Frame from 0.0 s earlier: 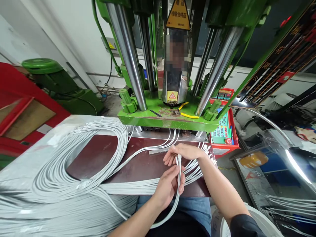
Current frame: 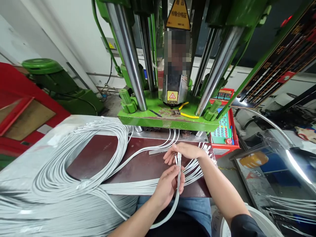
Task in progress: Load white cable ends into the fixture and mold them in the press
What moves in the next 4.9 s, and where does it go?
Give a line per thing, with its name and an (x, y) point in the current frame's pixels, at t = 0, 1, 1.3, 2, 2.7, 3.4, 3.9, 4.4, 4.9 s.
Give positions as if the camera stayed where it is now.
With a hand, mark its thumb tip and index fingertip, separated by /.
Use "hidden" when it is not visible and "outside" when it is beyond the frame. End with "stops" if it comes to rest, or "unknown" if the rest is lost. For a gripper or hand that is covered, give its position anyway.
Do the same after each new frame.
metal fixture bar: (159, 151) (158, 150) (157, 145) (161, 146) (161, 147) (164, 147) (163, 150) (165, 151) (166, 148)
bunch of four white cables: (179, 178) (165, 175) (166, 175) (168, 178) (168, 179) (172, 176) (171, 177) (174, 178) (173, 175)
left hand: (147, 165)/(152, 169) (136, 164)/(138, 161) (137, 164)/(140, 163) (143, 164)/(143, 171) (139, 163)/(138, 168) (136, 161)/(135, 166) (136, 162)/(135, 168) (137, 164)/(138, 165) (133, 162)/(132, 166)
right hand: (139, 145)/(132, 162) (135, 153)/(137, 149) (133, 150)/(131, 145) (136, 148)/(130, 145) (137, 149)/(131, 146) (139, 148)/(134, 146) (138, 151)/(132, 148) (140, 151)/(134, 148) (142, 149)/(136, 147)

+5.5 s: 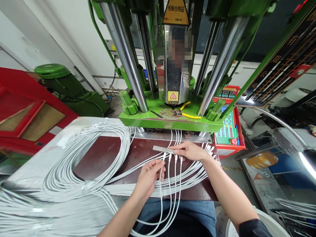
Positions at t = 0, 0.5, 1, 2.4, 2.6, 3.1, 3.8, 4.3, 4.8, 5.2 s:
metal fixture bar: (166, 150) (165, 166) (166, 165) (192, 174) stops
metal fixture bar: hidden hidden hidden hidden (173, 155) (184, 191) (180, 185) (198, 202) (208, 198) (198, 187)
bunch of four white cables: (172, 179) (175, 190) (176, 189) (182, 211) stops
bunch of four white cables: (175, 140) (175, 140) (176, 137) (176, 151) (185, 180) (184, 200) (184, 204) (187, 211) (192, 216) (192, 207)
white plastic molding runner: hidden hidden hidden hidden (178, 156) (180, 175) (182, 180) (246, 236) outside hidden
left hand: (133, 161)/(132, 165) (115, 153)/(114, 162) (148, 127)/(148, 131) (144, 149)/(150, 149) (121, 154)/(135, 155) (121, 155)/(128, 160) (131, 157)/(135, 162) (138, 164)/(141, 170) (145, 160)/(149, 166) (143, 155)/(148, 157)
right hand: (141, 152)/(136, 148) (141, 169)/(134, 163) (140, 166)/(138, 165) unknown

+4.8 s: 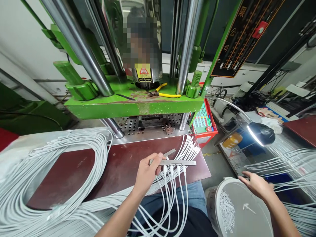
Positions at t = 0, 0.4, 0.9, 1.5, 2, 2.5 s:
metal fixture bar: (169, 153) (169, 153) (169, 153) (169, 153) (147, 154) (148, 140)
metal fixture bar: (175, 163) (167, 156) (147, 120) (134, 131) (147, 135) (147, 135)
bunch of four white cables: (173, 186) (173, 186) (173, 186) (173, 186) (157, 174) (155, 167)
bunch of four white cables: (175, 189) (174, 182) (168, 162) (110, 200) hidden hidden
left hand: (128, 154)/(134, 159) (125, 149)/(131, 150) (141, 195)/(151, 209) (43, 154)/(45, 162) (110, 172)/(111, 167) (108, 149)/(108, 142)
right hand: (206, 175)/(208, 175) (133, 160)/(134, 162) (122, 129)/(128, 135) (114, 146)/(117, 143) (130, 151)/(127, 149) (129, 148)/(125, 143)

